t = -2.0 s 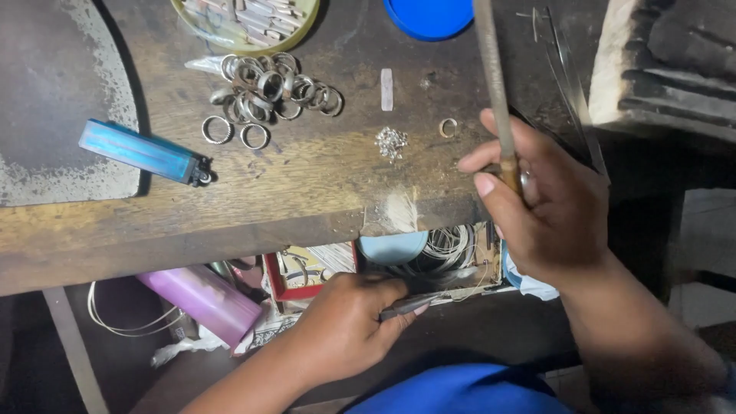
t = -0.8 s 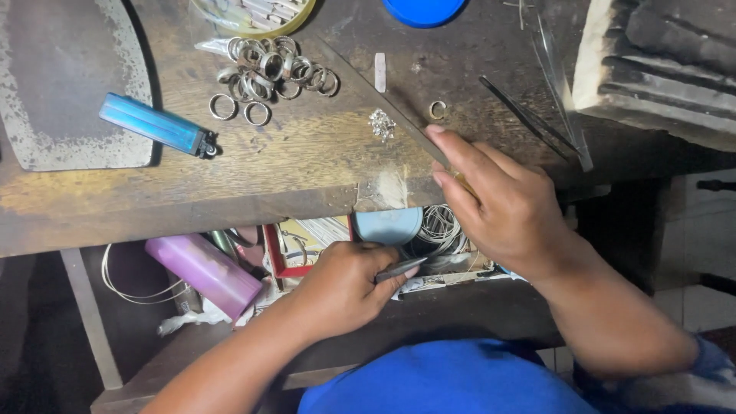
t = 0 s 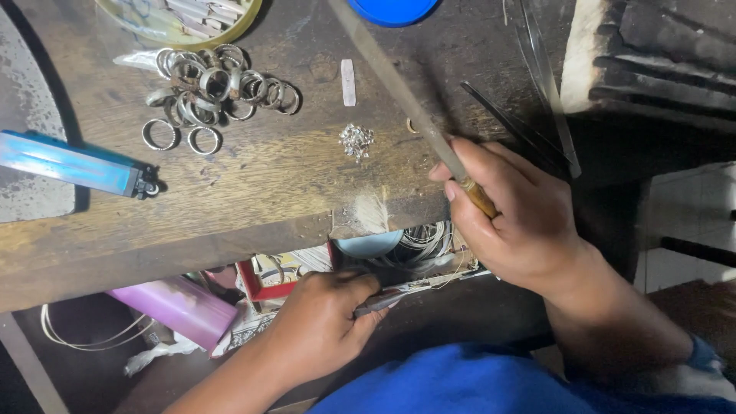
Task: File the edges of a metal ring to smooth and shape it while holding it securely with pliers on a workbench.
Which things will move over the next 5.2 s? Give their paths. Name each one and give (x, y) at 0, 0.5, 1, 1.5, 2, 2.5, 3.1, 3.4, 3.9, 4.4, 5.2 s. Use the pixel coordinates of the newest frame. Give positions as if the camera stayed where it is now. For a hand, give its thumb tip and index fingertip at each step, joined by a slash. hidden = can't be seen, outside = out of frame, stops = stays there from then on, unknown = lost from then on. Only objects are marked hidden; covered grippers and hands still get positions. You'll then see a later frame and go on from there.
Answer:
metal file with wooden handle: (431, 132) (384, 179) (506, 138) (478, 191) (472, 185) (475, 182) (484, 181) (471, 192) (466, 195) (466, 196) (460, 198)
steel needle-nose pliers: (370, 305) (379, 311) (378, 298) (403, 285) (408, 278) (407, 275) (407, 276) (405, 276) stops
tiny silver ring piece: hidden hidden hidden (455, 257) (446, 255) (442, 252) (436, 249) (435, 248) (444, 258) stops
left hand: (386, 305)/(379, 298) (395, 311)/(382, 311) (408, 298)/(381, 315) (425, 287)/(400, 282) (427, 281)/(398, 280) (427, 276)/(397, 276) (425, 278)/(397, 286) (426, 278)/(396, 296) (432, 285)/(397, 306) (436, 289)/(405, 303) (433, 285)/(396, 310)
right hand: (458, 179)/(445, 150) (446, 204)/(420, 177) (472, 221)/(490, 137) (463, 256)/(453, 181) (453, 253)/(450, 180) (454, 250)/(457, 176) (473, 236)/(468, 174) (461, 258)/(463, 186) (451, 268)/(457, 194) (452, 268)/(462, 195) (450, 266)/(455, 194)

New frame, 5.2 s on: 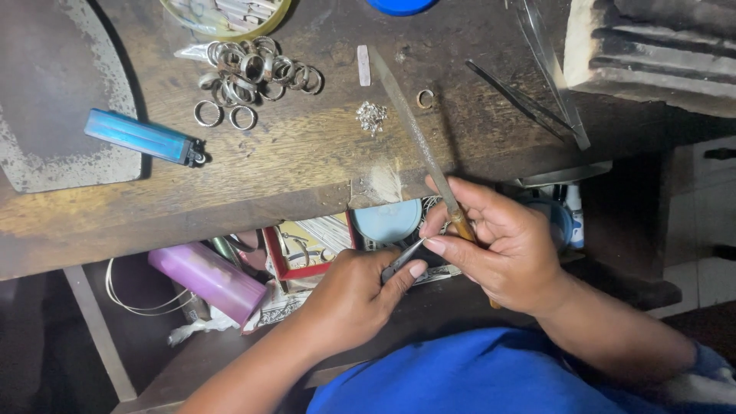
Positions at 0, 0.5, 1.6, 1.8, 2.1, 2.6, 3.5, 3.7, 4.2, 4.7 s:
metal file with wooden handle: (439, 182) (455, 201) (420, 233) (439, 252) (415, 225) (421, 229) (417, 198) (408, 208) (398, 222) (400, 214)
steel needle-nose pliers: (396, 265) (370, 232) (363, 228) (365, 228) (363, 229) (366, 228) (374, 264) (373, 271) (377, 275) (379, 276)
tiny silver ring piece: (423, 239) (391, 202) (383, 198) (385, 197) (383, 199) (387, 197) (408, 251) (404, 257) (406, 263) (410, 264)
left hand: (420, 267)/(387, 291) (395, 230)/(363, 264) (381, 222)/(361, 266) (381, 227)/(364, 271) (381, 225)/(362, 266) (391, 226)/(357, 259) (388, 268)/(374, 275) (404, 272)/(370, 287) (411, 283)/(378, 299) (409, 287)/(386, 297)
right hand: (432, 246)/(435, 179) (471, 250)/(468, 196) (442, 249)/(418, 222) (462, 272)/(440, 241) (439, 241)/(415, 210) (440, 248)/(419, 213) (434, 255)/(430, 195) (422, 264)/(423, 202) (412, 269)/(413, 216) (415, 271)/(416, 210)

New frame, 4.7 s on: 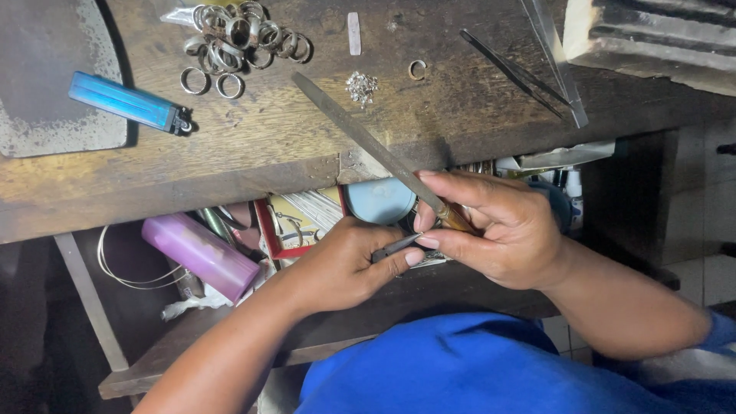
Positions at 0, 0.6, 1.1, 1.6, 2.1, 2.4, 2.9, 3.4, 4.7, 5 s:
metal file with wooden handle: (412, 182) (410, 181) (408, 183) (453, 136) (454, 231) (423, 209) (422, 213) (427, 219) (405, 190) (415, 213)
steel needle-nose pliers: (388, 248) (387, 249) (387, 248) (369, 209) (373, 203) stops
tiny silver ring piece: (420, 235) (422, 233) (420, 232) (394, 178) (393, 171) (389, 166) stops
left hand: (418, 259)/(394, 270) (417, 259)/(393, 270) (416, 258)/(403, 261) (397, 209)/(350, 236) (402, 205)/(368, 231) (400, 199)/(374, 232) stops
right hand: (425, 243)/(428, 176) (425, 244)/(430, 176) (424, 243)/(426, 176) (460, 194)/(469, 128) (476, 256)/(456, 220) (444, 236)/(427, 198) (444, 238)/(427, 201) (450, 244)/(432, 209) (424, 216)/(409, 179) (438, 241)/(422, 206)

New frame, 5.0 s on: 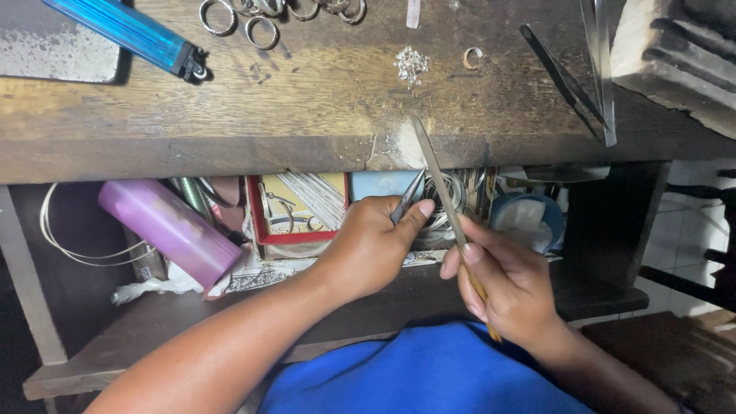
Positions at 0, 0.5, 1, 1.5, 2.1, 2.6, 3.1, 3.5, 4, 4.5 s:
metal file with wooden handle: (454, 223) (464, 236) (453, 219) (494, 176) (478, 187) (471, 184) (494, 232) (465, 218) (468, 215) (508, 239)
steel needle-nose pliers: (403, 205) (405, 203) (405, 205) (409, 240) (417, 254) (415, 251) (402, 210) stops
tiny silver ring piece: (424, 169) (426, 169) (427, 170) (449, 224) (459, 241) (457, 240) (433, 182) stops
left hand: (431, 204)/(396, 237) (433, 204)/(398, 238) (433, 205)/(398, 240) (436, 245)/(396, 269) (445, 270)/(404, 276) (440, 261)/(409, 273) (427, 212)/(381, 241) stops
right hand: (472, 254)/(466, 218) (480, 264)/(472, 228) (470, 254)/(465, 217) (477, 231)/(503, 174) (463, 244)/(494, 193) (459, 245)/(481, 187) (513, 260)/(501, 218) (483, 240)/(464, 203) (486, 233)/(466, 200) (524, 258)/(509, 222)

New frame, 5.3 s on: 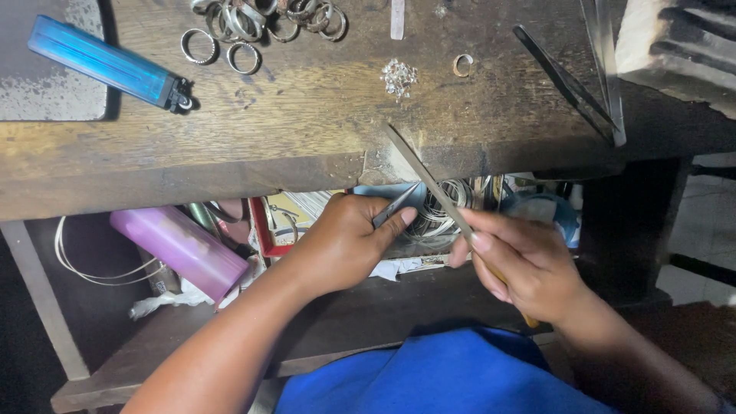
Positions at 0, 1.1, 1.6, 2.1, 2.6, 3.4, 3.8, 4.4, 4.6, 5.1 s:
metal file with wooden handle: (459, 221) (442, 200) (436, 198) (434, 193) (464, 161) (449, 222) (445, 213) (473, 170) (449, 177) (427, 197)
steel needle-nose pliers: (388, 210) (398, 249) (402, 254) (401, 252) (378, 214) (381, 206) (381, 206) (380, 218) (385, 236) (389, 247)
tiny silver ring piece: (419, 183) (446, 243) (442, 244) (441, 242) (409, 188) (411, 179) (411, 180) (413, 199) (425, 226) (431, 242)
left hand: (412, 214)/(375, 244) (398, 252)/(391, 254) (429, 264)/(411, 267) (430, 261)/(410, 262) (405, 217)/(360, 243) (400, 204)/(372, 241) (400, 204)/(373, 242) (403, 223)/(376, 244) (391, 245)/(373, 248) (409, 255)/(384, 262)
right hand: (481, 242)/(464, 210) (456, 253)/(456, 191) (446, 252)/(457, 193) (446, 249)/(455, 189) (469, 214)/(476, 149) (470, 238)/(448, 206) (464, 229)/(442, 200) (498, 211)/(487, 165) (455, 233)/(461, 169) (437, 244)/(446, 194)

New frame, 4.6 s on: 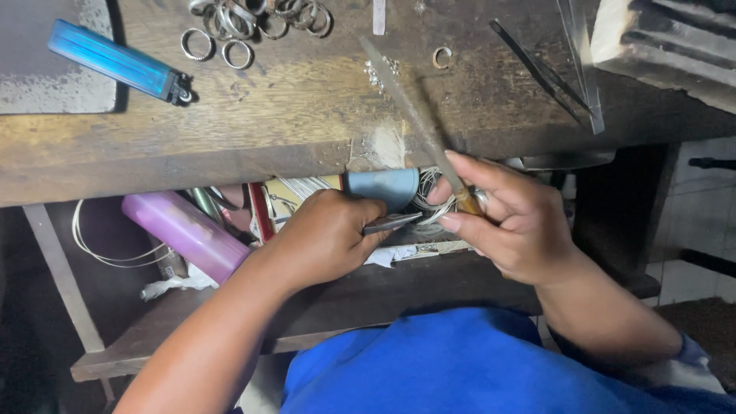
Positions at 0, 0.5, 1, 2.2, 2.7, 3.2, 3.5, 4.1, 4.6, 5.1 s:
metal file with wooden handle: (443, 163) (419, 183) (423, 180) (424, 179) (422, 178) (460, 177) (475, 230) (469, 230) (456, 171) (448, 182)
steel needle-nose pliers: (381, 224) (383, 234) (384, 237) (383, 237) (385, 235) (372, 189) (377, 195) (378, 194) (394, 228) (403, 245)
tiny silver ring piece: (421, 214) (424, 228) (426, 228) (425, 228) (427, 226) (402, 165) (409, 172) (410, 173) (434, 221) (443, 239)
left hand: (386, 233)/(369, 236) (403, 242)/(378, 249) (407, 248)/(383, 252) (407, 248)/(383, 251) (409, 245)/(384, 251) (391, 193)/(361, 219) (392, 192)/(370, 223) (390, 192)/(372, 222) (410, 215)/(387, 236) (432, 243)/(400, 263)
right hand: (449, 220)/(455, 155) (430, 230)/(437, 178) (430, 233)/(441, 178) (429, 231)/(442, 174) (430, 231)/(439, 176) (474, 216)/(470, 164) (496, 247)/(475, 216) (486, 239)/(461, 212) (454, 226)/(463, 164) (448, 244)/(459, 181)

